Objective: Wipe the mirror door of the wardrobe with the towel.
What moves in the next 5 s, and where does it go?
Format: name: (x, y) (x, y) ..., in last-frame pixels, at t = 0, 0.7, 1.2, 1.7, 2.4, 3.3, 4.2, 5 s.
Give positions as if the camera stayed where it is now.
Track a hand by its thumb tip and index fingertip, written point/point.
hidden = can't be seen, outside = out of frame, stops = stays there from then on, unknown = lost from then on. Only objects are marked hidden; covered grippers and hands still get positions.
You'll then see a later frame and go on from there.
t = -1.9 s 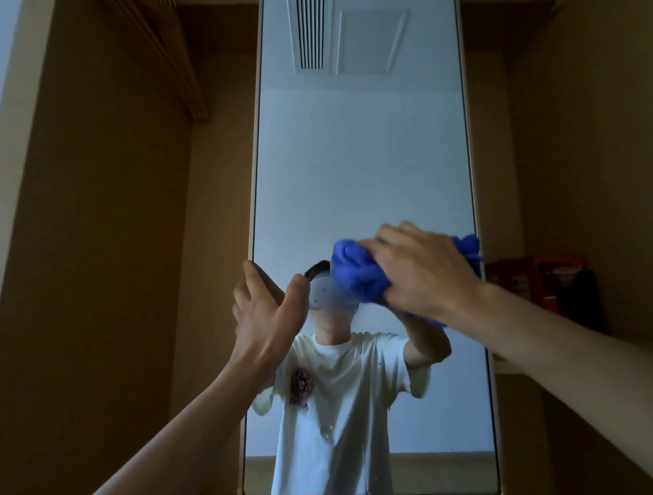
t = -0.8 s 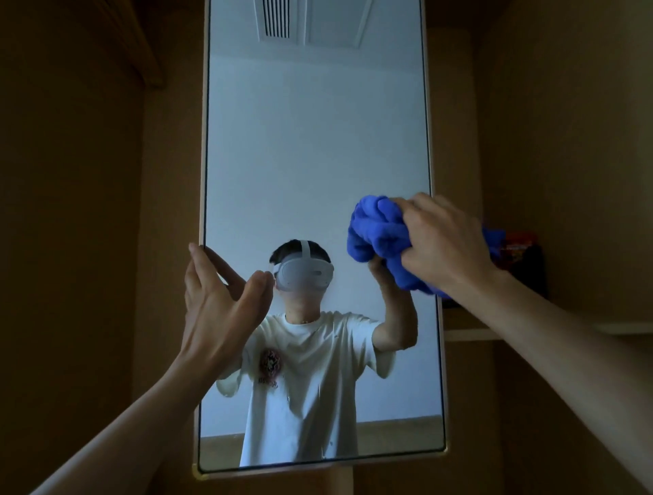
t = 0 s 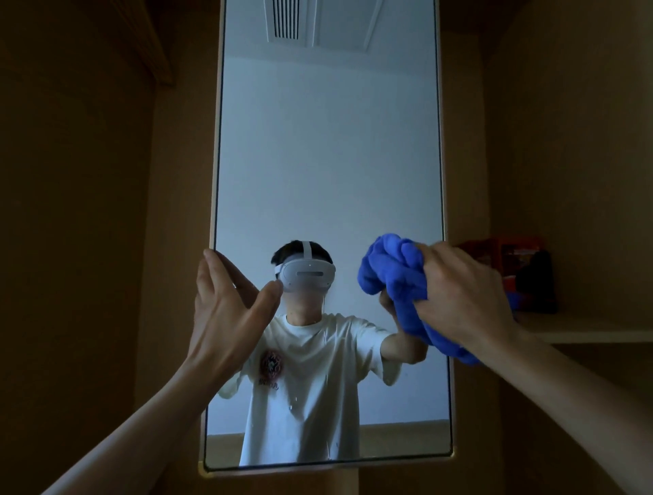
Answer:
blue towel: (420, 296) (399, 239) (247, 257) (422, 238) (244, 292) (258, 289) (335, 373) (379, 279)
left hand: (281, 278)/(216, 249) (250, 273)/(212, 234) (193, 238)/(242, 259) (216, 244)/(240, 250) (171, 259)/(238, 272) (170, 304)/(223, 304) (223, 323)/(222, 316) (269, 324)/(203, 306)
right hand: (412, 285)/(408, 265) (391, 215)/(406, 208) (215, 240)/(233, 213) (418, 214)/(437, 214) (236, 274)/(229, 259) (251, 293)/(226, 272) (326, 376)/(296, 355) (375, 287)/(357, 263)

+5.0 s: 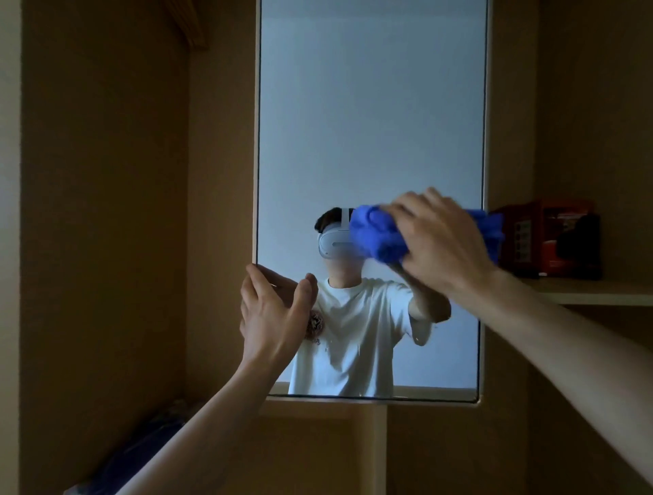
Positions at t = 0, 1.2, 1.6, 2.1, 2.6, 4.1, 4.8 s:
blue towel: (413, 235) (470, 231) (465, 305) (486, 291) (475, 233) (278, 289) (307, 363)
left hand: (309, 274)/(249, 258) (319, 278)/(255, 253) (324, 277)/(261, 242) (325, 284)/(265, 242) (324, 285)/(266, 242) (222, 250)/(268, 259) (218, 302)/(253, 293)
right hand: (410, 242)/(392, 219) (466, 235)/(448, 212) (461, 313)/(436, 279) (477, 307)/(460, 263) (476, 238)/(464, 205) (275, 280)/(267, 263) (283, 386)/(266, 349)

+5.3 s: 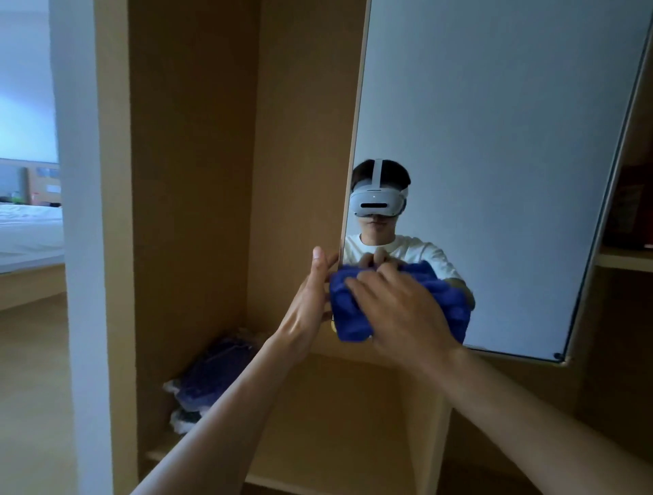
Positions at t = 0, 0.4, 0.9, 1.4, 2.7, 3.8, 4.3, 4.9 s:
blue towel: (393, 306) (414, 272) (420, 312) (449, 354) (513, 358) (559, 365) (587, 302) (585, 330)
left hand: (316, 246)/(352, 250) (328, 250)/(367, 258) (348, 264)/(340, 253) (377, 292)/(335, 258) (395, 303)/(337, 265) (397, 308)/(347, 261) (394, 310)/(349, 259) (377, 306)/(332, 265)
right hand: (373, 319)/(358, 290) (412, 270)/(391, 252) (403, 316)/(386, 289) (429, 364)/(407, 335) (495, 356)/(470, 330) (548, 377)/(525, 337) (581, 318)/(581, 280) (580, 321)/(591, 307)

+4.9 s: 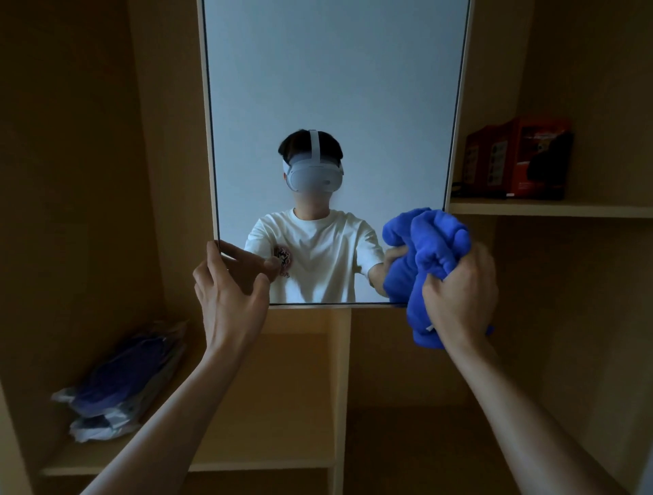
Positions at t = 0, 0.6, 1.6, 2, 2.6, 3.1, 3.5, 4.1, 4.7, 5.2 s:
blue towel: (439, 270) (318, 271) (375, 313) (294, 325) (364, 325) (290, 286) (415, 267) (245, 286) (272, 244) outside
left hand: (261, 276)/(208, 239) (213, 255)/(215, 235) (181, 247)/(216, 235) (183, 246)/(219, 234) (184, 251)/(211, 239) (182, 250)/(214, 242) (203, 256)/(217, 241) (172, 248)/(234, 256) (186, 163)/(222, 176) outside
right hand: (437, 264)/(441, 250) (311, 270)/(323, 248) (357, 322)/(366, 284) (261, 324)/(256, 311) (339, 323)/(334, 303) (291, 286)/(291, 270) (410, 257)/(415, 260) (227, 284)/(222, 258) (258, 272)/(232, 233) outside

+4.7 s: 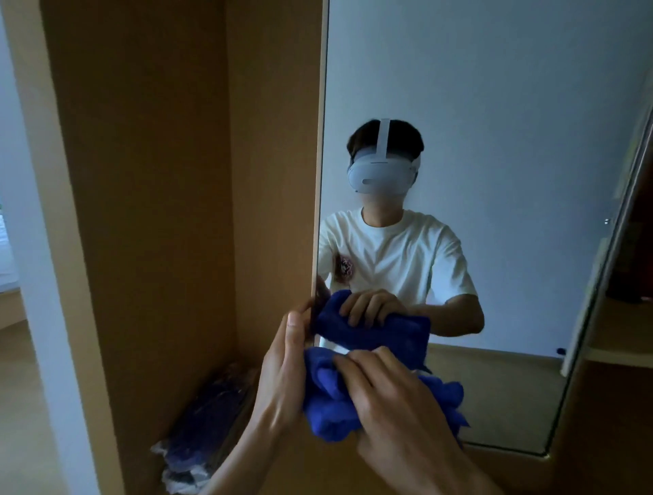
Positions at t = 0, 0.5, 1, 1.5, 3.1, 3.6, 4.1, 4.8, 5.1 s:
blue towel: (375, 398) (447, 41) outside outside outside outside outside (393, 109) (383, 168)
left hand: (295, 308)/(322, 300) outside outside outside outside outside (320, 12)/(348, 69) (298, 107)/(340, 138) (297, 168)/(339, 181)
right hand: (361, 431)/(334, 380) (444, 47)/(394, 33) outside outside outside outside (371, 9)/outside (359, 119)/(338, 90) (348, 175)/(335, 146)

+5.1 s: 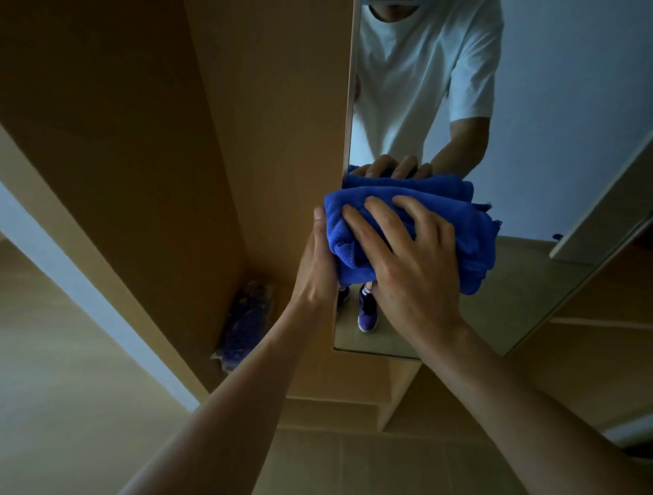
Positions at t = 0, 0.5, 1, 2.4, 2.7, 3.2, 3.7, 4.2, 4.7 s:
blue towel: (410, 238) (392, 297) (378, 338) (432, 296) (558, 126) hidden hidden hidden hidden
left hand: (319, 210)/(361, 215) (319, 242)/(350, 244) (329, 261)/(342, 248) (358, 195)/(365, 150) outside unknown
right hand: (376, 239)/(361, 203) (350, 297)/(352, 269) (351, 335)/(344, 316) (414, 318)/(392, 269) (534, 124)/(487, 89) unknown

